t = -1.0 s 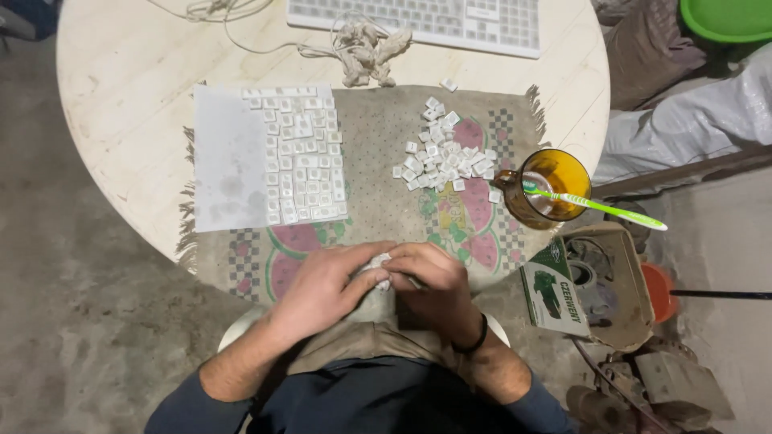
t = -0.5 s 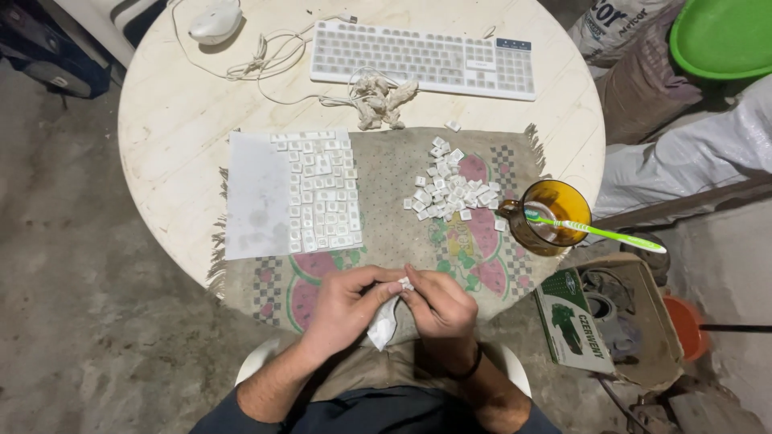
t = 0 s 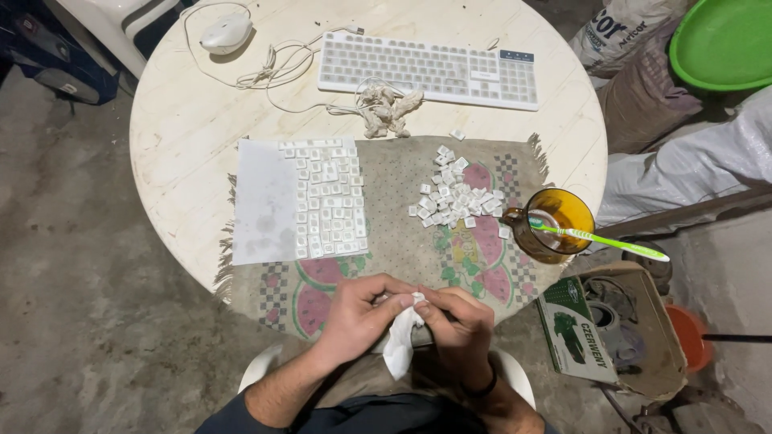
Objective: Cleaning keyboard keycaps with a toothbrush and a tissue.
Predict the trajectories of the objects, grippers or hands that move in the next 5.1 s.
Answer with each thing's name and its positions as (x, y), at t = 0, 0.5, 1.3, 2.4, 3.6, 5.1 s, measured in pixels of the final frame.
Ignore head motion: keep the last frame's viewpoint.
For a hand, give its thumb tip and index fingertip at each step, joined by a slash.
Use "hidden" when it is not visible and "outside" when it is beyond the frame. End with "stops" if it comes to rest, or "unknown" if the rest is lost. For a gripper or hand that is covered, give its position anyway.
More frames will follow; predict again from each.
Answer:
crumpled white tissue: (402, 336) (386, 316) (389, 303) (383, 298) (393, 301) (393, 302)
left hand: (408, 298)/(413, 291) (386, 297)/(400, 285) (392, 301)/(396, 291) (378, 279)/(389, 269) (384, 303)/(392, 280) (382, 303)/(389, 280)
right hand: (418, 304)/(423, 288) (393, 317)/(406, 295) (415, 318)/(415, 288) (394, 294)/(407, 272) (416, 290)/(415, 274) (418, 298)/(414, 286)

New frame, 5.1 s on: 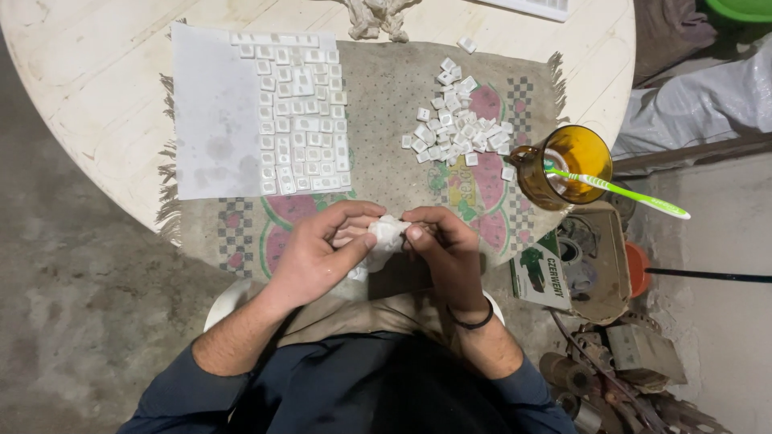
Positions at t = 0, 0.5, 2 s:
right hand: (412, 232)/(408, 218) (408, 238)/(403, 218) (407, 244)/(406, 238)

